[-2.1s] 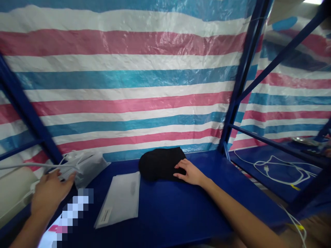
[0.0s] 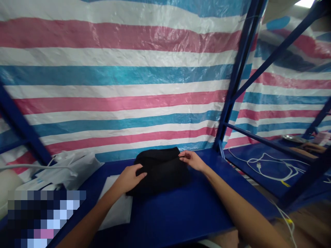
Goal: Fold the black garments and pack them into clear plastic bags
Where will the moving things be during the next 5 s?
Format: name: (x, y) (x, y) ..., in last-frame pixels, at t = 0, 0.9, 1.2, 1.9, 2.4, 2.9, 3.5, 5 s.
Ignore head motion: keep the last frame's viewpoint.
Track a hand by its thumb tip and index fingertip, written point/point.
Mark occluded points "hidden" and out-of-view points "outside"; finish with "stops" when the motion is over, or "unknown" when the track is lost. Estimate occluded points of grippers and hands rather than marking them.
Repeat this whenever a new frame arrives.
black sock with orange logo: (159, 177) (168, 204) (169, 203) (173, 192) (176, 202) (170, 197) (168, 177) (164, 175)
left hand: (146, 173)/(145, 173) (155, 212)/(153, 196) outside/(174, 229) (182, 178)/(180, 173) (182, 196)/(173, 188) (174, 189)/(165, 187) (164, 181)/(166, 175) (161, 184)/(165, 176)
right hand: (180, 159)/(180, 158) (170, 180)/(169, 176) (166, 199)/(164, 187) (178, 157)/(176, 161) (178, 158)/(178, 162) (178, 159)/(177, 163) (175, 191)/(167, 169) (168, 180)/(165, 173)

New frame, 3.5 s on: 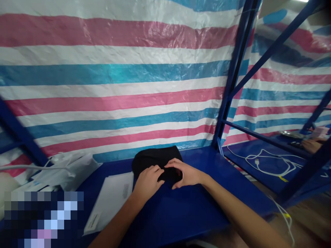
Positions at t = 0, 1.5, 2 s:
black sock with orange logo: (167, 176) (162, 174) (161, 172)
left hand: (162, 181)/(165, 175) (159, 184)/(163, 175) (158, 176)/(160, 172)
right hand: (173, 190)/(165, 168) (166, 180)/(164, 173) (165, 177)/(161, 167)

